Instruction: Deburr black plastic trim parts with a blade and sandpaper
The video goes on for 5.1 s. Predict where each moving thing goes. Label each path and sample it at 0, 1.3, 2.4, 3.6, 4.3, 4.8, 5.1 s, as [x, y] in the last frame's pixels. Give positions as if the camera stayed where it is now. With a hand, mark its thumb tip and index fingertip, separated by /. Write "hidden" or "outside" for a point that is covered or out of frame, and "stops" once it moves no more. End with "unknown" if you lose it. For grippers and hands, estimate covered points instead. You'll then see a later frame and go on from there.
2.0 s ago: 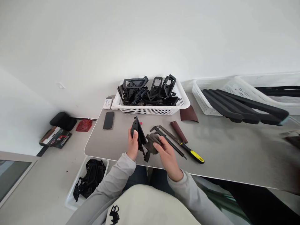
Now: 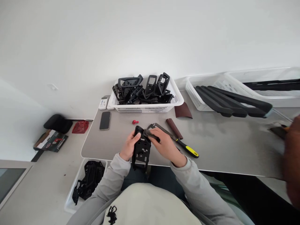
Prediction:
black plastic trim part: [142, 149] [139, 148] [140, 152] [134, 143] [133, 142] [131, 141] [129, 138]
folded dark gray sandpaper: [148, 133] [148, 136] [151, 141] [138, 156] [148, 151] [152, 148] [152, 151]
left hand: [141, 134]/[141, 133] [137, 130]/[136, 133] [138, 133]/[138, 137] [128, 127]/[130, 132] [122, 124]/[126, 129] [121, 123]/[124, 128] [116, 123]/[120, 127]
right hand: [151, 134]/[149, 137] [150, 140]/[144, 140] [154, 142]/[150, 147] [141, 158]/[135, 163] [146, 151]/[151, 155] [147, 146]/[151, 151] [148, 150]/[151, 156]

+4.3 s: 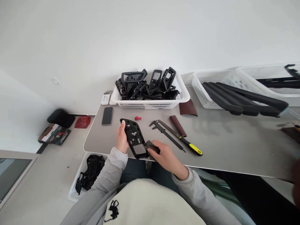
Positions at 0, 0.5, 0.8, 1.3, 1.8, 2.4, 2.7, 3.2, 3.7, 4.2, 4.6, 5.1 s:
black plastic trim part: [135, 137] [133, 137] [131, 134] [130, 134] [127, 131] [149, 133] [146, 144] [138, 135] [136, 133] [126, 131] [128, 131] [129, 130]
folded dark gray sandpaper: [150, 147] [153, 145] [152, 147] [156, 142] [154, 148] [167, 139] [162, 137] [155, 146] [153, 152] [155, 140] [154, 132] [154, 132]
left hand: [124, 120]/[129, 125] [123, 119]/[127, 124] [118, 119]/[122, 123] [114, 122]/[118, 124] [110, 126]/[113, 124] [128, 130]/[141, 133] [144, 133]/[144, 138] [137, 126]/[137, 132] [134, 125]/[135, 130] [122, 124]/[125, 126] [125, 127]/[126, 126] [127, 127]/[127, 126]
right hand: [148, 147]/[153, 152] [150, 143]/[154, 147] [150, 147]/[153, 152] [157, 143]/[156, 145] [152, 144]/[154, 148] [163, 125]/[163, 128] [158, 128]/[158, 130] [149, 145]/[153, 150] [146, 148]/[151, 151] [151, 138]/[153, 141] [163, 134]/[161, 130] unknown

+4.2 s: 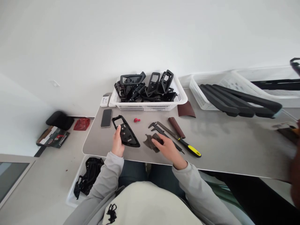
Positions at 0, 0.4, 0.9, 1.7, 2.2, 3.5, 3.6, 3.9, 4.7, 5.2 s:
black plastic trim part: [125, 133] [127, 133] [128, 132] [130, 133] [130, 133] [143, 149] [142, 154] [141, 151] [139, 154] [138, 155]
folded dark gray sandpaper: [153, 142] [152, 134] stops
black caliper: [162, 132] [162, 132] [160, 135] [154, 141] [154, 141] [160, 139] [159, 140] [162, 138] [159, 143] [160, 144]
left hand: [121, 126]/[124, 128] [124, 128]/[125, 128] [125, 129]/[126, 128] [127, 130]/[128, 130] [128, 131]/[128, 130] [146, 150]/[146, 147] [139, 142]/[144, 144] stops
right hand: [150, 140]/[152, 143] [162, 136]/[160, 132] unknown

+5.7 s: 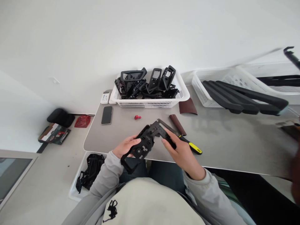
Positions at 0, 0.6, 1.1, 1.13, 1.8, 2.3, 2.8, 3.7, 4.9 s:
black plastic trim part: [139, 150] [137, 148] [138, 143] [139, 141] [147, 140] [148, 142] [149, 143] [129, 143] [129, 140]
black caliper: [166, 136] [162, 142] [173, 133] [175, 133] [163, 137] [163, 137] [164, 138] [167, 127] [165, 129]
left hand: [141, 139]/[146, 139] [140, 139]/[144, 139] [140, 139]/[142, 136] [140, 138]/[141, 134] [150, 147]/[150, 139] [150, 148]/[151, 141] [150, 150]/[151, 143] [127, 141]/[126, 136] [132, 135]/[130, 132]
right hand: [162, 141]/[160, 130] [162, 146]/[156, 138] [168, 138]/[168, 130] [169, 137]/[169, 129] [161, 140]/[159, 130] [162, 141]/[160, 129] [163, 141]/[160, 132] [163, 128]/[165, 121] [133, 133]/[137, 139]

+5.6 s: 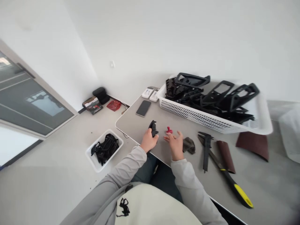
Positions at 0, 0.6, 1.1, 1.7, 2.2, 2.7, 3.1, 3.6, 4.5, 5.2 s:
black plastic trim part: [153, 129] [108, 126] hidden hidden hidden hidden hidden hidden hidden hidden
left hand: [158, 135]/[156, 132] [110, 133]/[111, 129] [111, 131]/[113, 127] [152, 124]/[153, 124] [148, 115]/[136, 108] [140, 114]/[134, 110] [140, 114]/[135, 110] [142, 115]/[135, 109] [144, 115]/[134, 110] [145, 115]/[134, 109]
right hand: [166, 130]/[168, 128] [110, 129]/[108, 125] [107, 132]/[107, 130] [149, 129]/[146, 128] [154, 125]/[155, 123] [142, 111]/[150, 108] unknown

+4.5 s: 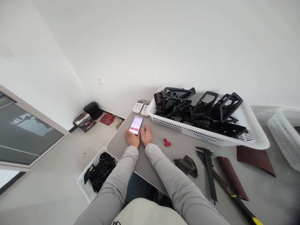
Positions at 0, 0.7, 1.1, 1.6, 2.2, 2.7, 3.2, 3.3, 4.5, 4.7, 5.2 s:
left hand: [137, 133]/[126, 128] [138, 133]/[126, 127] [137, 132]/[126, 128] [138, 132]/[126, 128] [138, 132]/[127, 127] [139, 133]/[127, 127] [139, 133]/[127, 127] [139, 133]/[127, 128] [138, 133]/[127, 127] [143, 135]/[138, 127] [188, 120]/[186, 115]
right hand: [142, 128]/[144, 125] [144, 131]/[144, 124] [139, 133]/[135, 128] [142, 132]/[141, 125] [141, 127]/[140, 120] [139, 124]/[139, 119] [143, 126]/[141, 120] [143, 127]/[141, 122] [146, 132]/[147, 125] [149, 136]/[148, 129] [188, 116]/[191, 111]

